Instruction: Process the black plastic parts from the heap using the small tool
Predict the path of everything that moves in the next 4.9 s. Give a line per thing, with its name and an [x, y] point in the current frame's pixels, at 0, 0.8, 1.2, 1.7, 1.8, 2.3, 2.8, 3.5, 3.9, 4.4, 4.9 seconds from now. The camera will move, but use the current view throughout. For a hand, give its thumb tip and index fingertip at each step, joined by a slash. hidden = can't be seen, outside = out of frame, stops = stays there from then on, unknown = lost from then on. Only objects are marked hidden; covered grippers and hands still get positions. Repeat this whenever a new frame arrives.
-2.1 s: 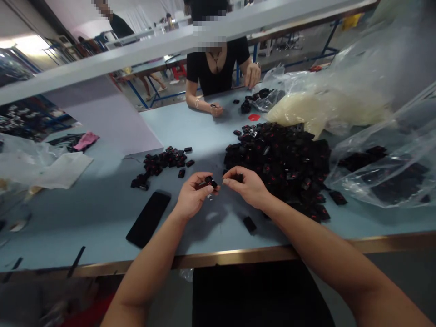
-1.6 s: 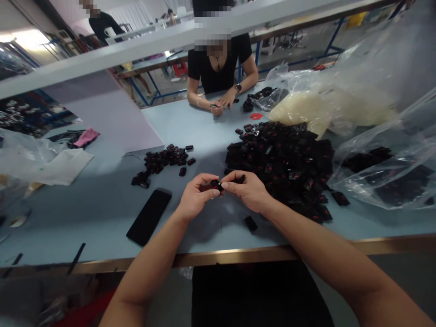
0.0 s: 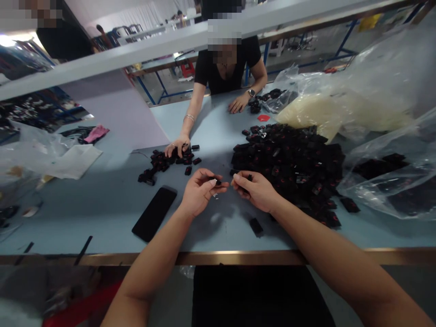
left hand: [217, 181]/[211, 177] [218, 184]/[216, 177] [218, 182]/[216, 176] [221, 185]/[219, 181] [221, 186]/[219, 180] [222, 187]/[219, 181] [223, 189]/[221, 183] stops
right hand: [233, 175]/[235, 185] [246, 163]/[237, 180] [244, 173]/[235, 180] [233, 183]/[230, 182] [234, 184]/[230, 182] [233, 186]/[229, 184] stops

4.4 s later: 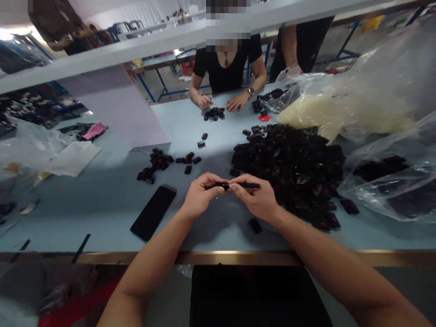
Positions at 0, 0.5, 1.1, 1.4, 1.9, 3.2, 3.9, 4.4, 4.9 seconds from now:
small black pen-like tool: [245, 185] [245, 185] [244, 186] [246, 183] [245, 186] [250, 177] [248, 179] [245, 185] [245, 185]
small black plastic part: [188, 170] [188, 170] [188, 170] [188, 170] [188, 170] [189, 170] [202, 182] hidden hidden
left hand: [225, 190]/[221, 183] [225, 190]/[222, 184] [225, 189]/[221, 183] [221, 184]/[218, 180] [223, 188]/[221, 182] [191, 171]/[190, 164] [202, 183]/[210, 179] [210, 192]/[220, 190] [207, 193]/[209, 190]
right hand: [232, 185]/[229, 185] [231, 185]/[228, 186] [231, 186]/[228, 186] [233, 183]/[230, 184] [232, 186]/[228, 185] [247, 163]/[245, 165] [236, 171]/[228, 175] [232, 178]/[224, 181] [231, 179]/[225, 182]

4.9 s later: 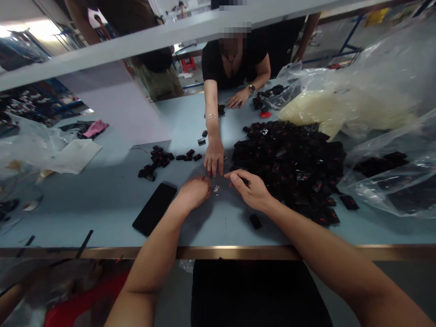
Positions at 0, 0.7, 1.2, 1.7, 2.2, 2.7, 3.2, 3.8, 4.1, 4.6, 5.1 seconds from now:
small black pen-like tool: [245, 182] [248, 188] [240, 185] [247, 204] [237, 193] [247, 178] [251, 177] stops
small black plastic part: hidden [202, 223] [218, 207] [216, 198] [215, 190] [214, 182] [220, 180] [221, 177] [223, 178] [226, 181] [225, 181]
left hand: [207, 189]/[209, 187] [206, 234]/[207, 237] [225, 215]/[224, 213] [239, 205]/[232, 204] [228, 192]/[227, 193] [218, 182]/[222, 171] [220, 183]/[216, 174] [223, 183]/[222, 172] [223, 184]/[222, 173] stops
right hand: [231, 175]/[225, 179] [235, 182]/[236, 195] [232, 184]/[226, 184] [238, 204]/[234, 203] [236, 191]/[228, 195] [236, 177]/[238, 181] [234, 180]/[238, 181] [233, 175]/[234, 175] [233, 177]/[233, 178] [234, 175]/[233, 178] [235, 174]/[237, 177]

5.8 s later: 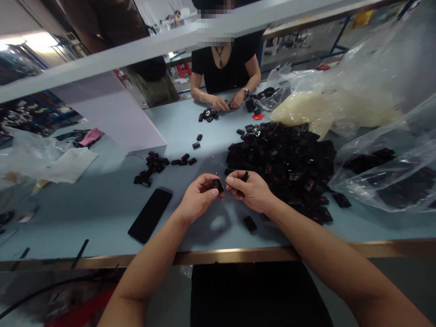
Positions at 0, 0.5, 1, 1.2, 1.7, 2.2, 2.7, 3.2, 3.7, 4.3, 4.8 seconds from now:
left hand: [218, 192]/[218, 181] [221, 199]/[227, 183] [220, 196]/[225, 182] [220, 195]/[223, 180] [221, 193]/[220, 179] [223, 195]/[223, 183] [219, 190]/[218, 177] [219, 190]/[218, 178] [222, 192]/[220, 180] [218, 187]/[215, 173] [216, 183]/[213, 177]

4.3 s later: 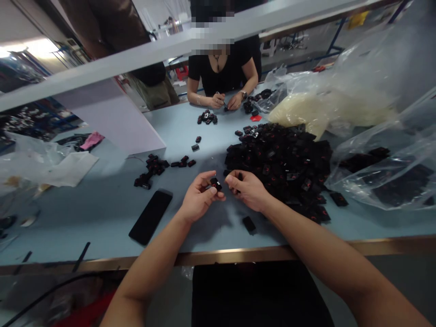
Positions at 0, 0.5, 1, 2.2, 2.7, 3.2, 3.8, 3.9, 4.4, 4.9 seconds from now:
left hand: [217, 188]/[214, 174] [215, 184]/[212, 178] [213, 186]/[214, 176] [213, 186]/[209, 181] [214, 186]/[208, 182] [213, 186]/[208, 182] [214, 187]/[208, 184] [213, 188]/[208, 184] [213, 187]/[208, 182] [216, 187]/[211, 181]

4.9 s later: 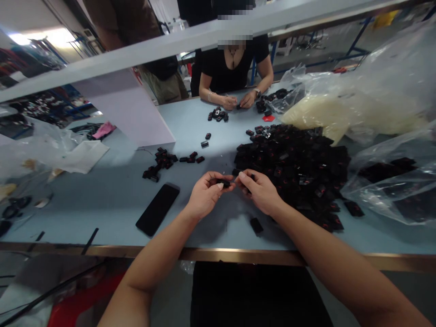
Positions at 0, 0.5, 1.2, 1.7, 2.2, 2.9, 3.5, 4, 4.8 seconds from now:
right hand: [239, 173]/[239, 184] [239, 173]/[239, 184] [258, 161]/[246, 182] [239, 181]/[237, 179] [239, 179]/[237, 179] [237, 183]/[233, 183] [238, 181]/[236, 182] [238, 185]/[234, 184] [238, 186]/[234, 185]

